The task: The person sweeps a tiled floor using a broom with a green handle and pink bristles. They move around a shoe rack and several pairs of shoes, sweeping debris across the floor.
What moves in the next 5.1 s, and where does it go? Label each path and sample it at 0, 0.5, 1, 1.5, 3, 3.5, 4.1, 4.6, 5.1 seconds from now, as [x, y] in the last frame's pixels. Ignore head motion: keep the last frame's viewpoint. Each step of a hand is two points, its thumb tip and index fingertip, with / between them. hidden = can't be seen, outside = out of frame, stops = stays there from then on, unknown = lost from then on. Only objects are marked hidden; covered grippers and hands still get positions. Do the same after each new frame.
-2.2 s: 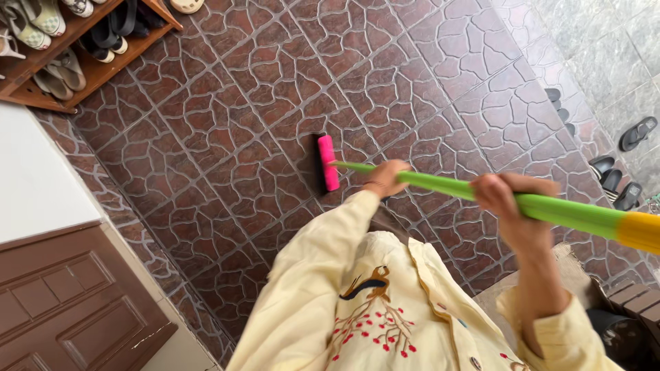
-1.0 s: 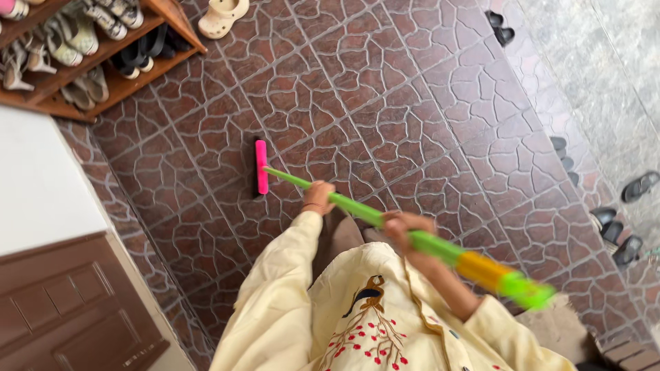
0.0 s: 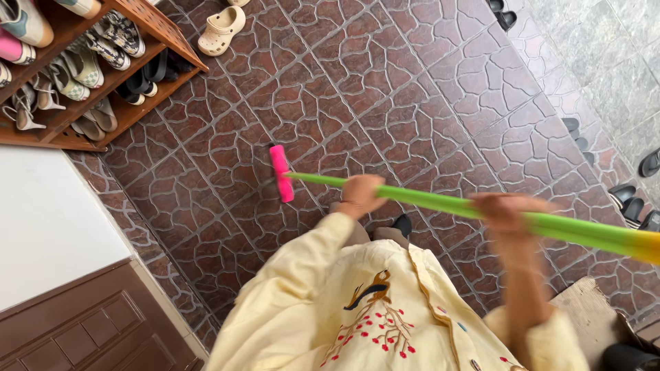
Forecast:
broom with green handle and pink head: [412, 197] [414, 184] [509, 154] [385, 146] [443, 71] [372, 84] [400, 26] [379, 47] [431, 43]
left hand: [388, 196]/[378, 192] [392, 180]/[387, 175] [478, 154]/[473, 153] [354, 147]/[355, 136] [408, 91]/[400, 86] [359, 97]/[345, 100] [417, 58]/[402, 54] [350, 76]/[345, 75] [412, 72]/[402, 73]
right hand: [507, 215]/[500, 220] [464, 187]/[455, 185] [643, 167]/[624, 176] [437, 146]/[434, 153] [615, 28]/[571, 67] [403, 48]/[398, 57] outside outside/[437, 6] outside

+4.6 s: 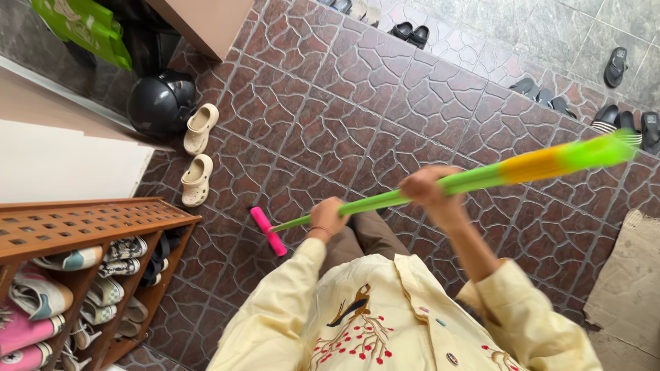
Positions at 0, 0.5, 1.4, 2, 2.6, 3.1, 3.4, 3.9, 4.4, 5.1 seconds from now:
broom with green handle and pink head: [371, 203] [411, 178] [416, 141] [432, 139] [453, 104] [328, 151] [384, 100] [407, 39] [310, 113] [394, 15]
left hand: [349, 213]/[344, 212] [396, 176]/[387, 179] [392, 159]/[383, 157] [406, 152]/[402, 149] [425, 125]/[418, 121] [311, 164]/[309, 158] [368, 110]/[373, 109] [405, 65]/[393, 70] [304, 140]/[296, 139] [403, 40]/[391, 45]
right hand: [419, 181]/[419, 192] [438, 166]/[445, 185] [494, 90]/[478, 117] [474, 111]/[466, 113] [578, 56]/[560, 90] [347, 129]/[349, 130] [401, 63]/[401, 70] outside/[446, 9] [330, 65]/[332, 82] outside

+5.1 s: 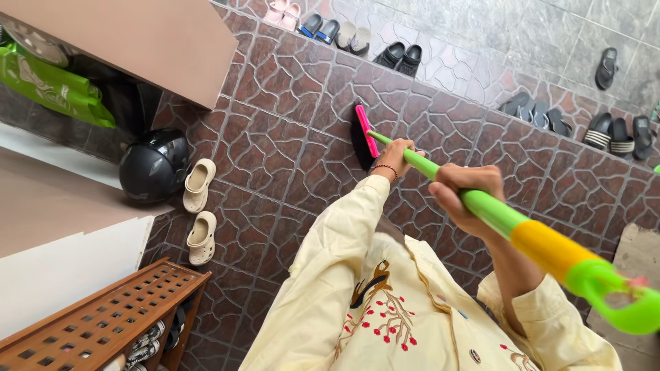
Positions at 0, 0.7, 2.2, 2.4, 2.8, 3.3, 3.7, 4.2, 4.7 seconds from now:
broom with green handle and pink head: [425, 167] [352, 191] [364, 145] [402, 106] [403, 71] [332, 114] [371, 80] [415, 31] [338, 80]
left hand: [424, 153]/[411, 154] [337, 200]/[328, 201] [337, 157]/[334, 152] [376, 122]/[375, 115] [400, 80]/[389, 79] [317, 138]/[312, 137] [357, 107]/[353, 102] [409, 51]/[398, 53] [318, 104]/[314, 102]
right hand: [435, 184]/[447, 194] [385, 170]/[379, 176] [397, 126]/[390, 125] [431, 75]/[444, 91] [416, 56]/[424, 65] [358, 66]/[353, 74] [389, 25]/[402, 45] outside/[439, 2] [371, 37]/[386, 45]

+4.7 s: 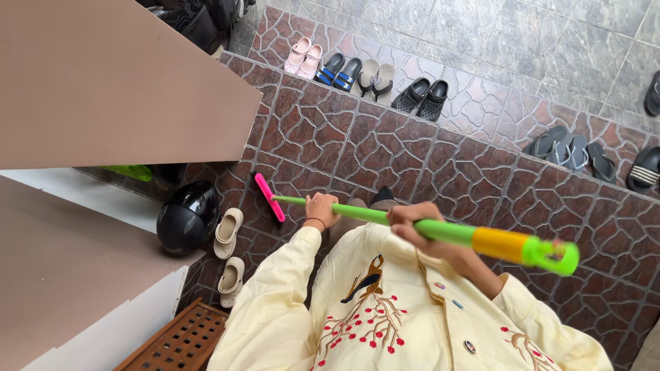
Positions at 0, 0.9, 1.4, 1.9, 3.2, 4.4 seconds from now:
broom with green handle and pink head: [363, 214] [480, 155] [356, 159] [441, 122] [461, 132] [394, 155]
left hand: [342, 209]/[338, 207] [450, 153]/[439, 153] [341, 157]/[333, 155] [435, 118]/[423, 116] [449, 130]/[443, 127] [383, 140]/[388, 137]
right hand: [396, 226]/[412, 230] [623, 164]/[625, 195] [378, 165]/[396, 169] [457, 132]/[468, 136] [522, 161]/[510, 164] [417, 190]/[396, 194]

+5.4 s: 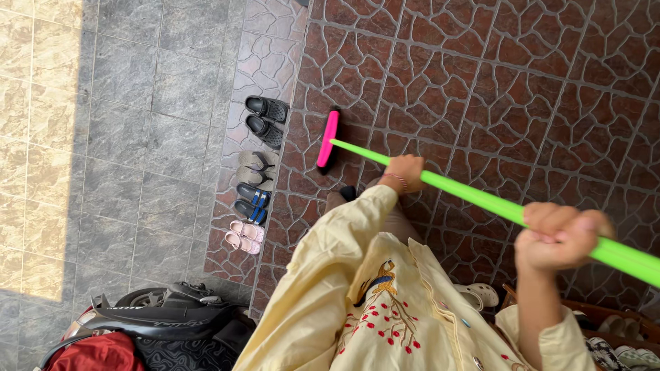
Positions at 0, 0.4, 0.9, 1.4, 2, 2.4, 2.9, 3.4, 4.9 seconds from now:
broom with green handle and pink head: [454, 188] [379, 171] [540, 135] [478, 120] [496, 64] [589, 33] [430, 30] outside outside
left hand: [428, 181]/[417, 169] [345, 161]/[343, 156] [504, 144]/[494, 133] [433, 128]/[422, 118] [443, 83]/[440, 70] [551, 57]/[554, 42] [390, 56]/[392, 50] [479, 6]/[462, 3] outside
right hand: [590, 218]/[571, 229] [442, 185]/[437, 200] outside [607, 108]/[593, 131] outside/[641, 72] outside outside outside outside

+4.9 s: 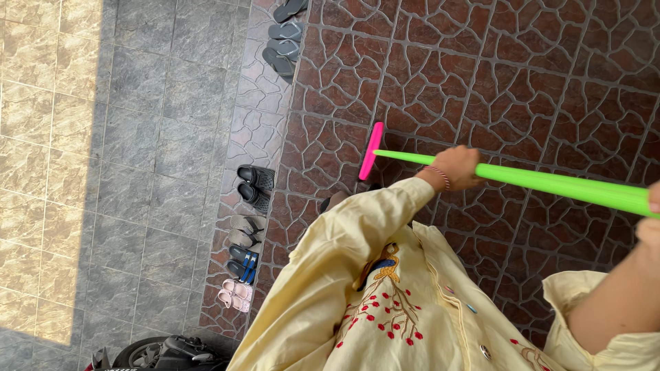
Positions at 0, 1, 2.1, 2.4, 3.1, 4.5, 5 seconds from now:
broom with green handle and pink head: [505, 175] [397, 144] [436, 89] [383, 89] [485, 62] [477, 54] [379, 52]
left hand: [486, 182]/[470, 166] [361, 144]/[358, 137] [409, 105]/[402, 98] [357, 101]/[353, 93] [465, 89]/[459, 79] [452, 81]/[441, 66] [349, 74]/[348, 69]
right hand: outside/[651, 223] [476, 142]/[462, 160] [552, 53]/[533, 75] [450, 59]/[445, 83] [638, 4]/[606, 42] [651, 0]/[620, 25] outside/[435, 24]

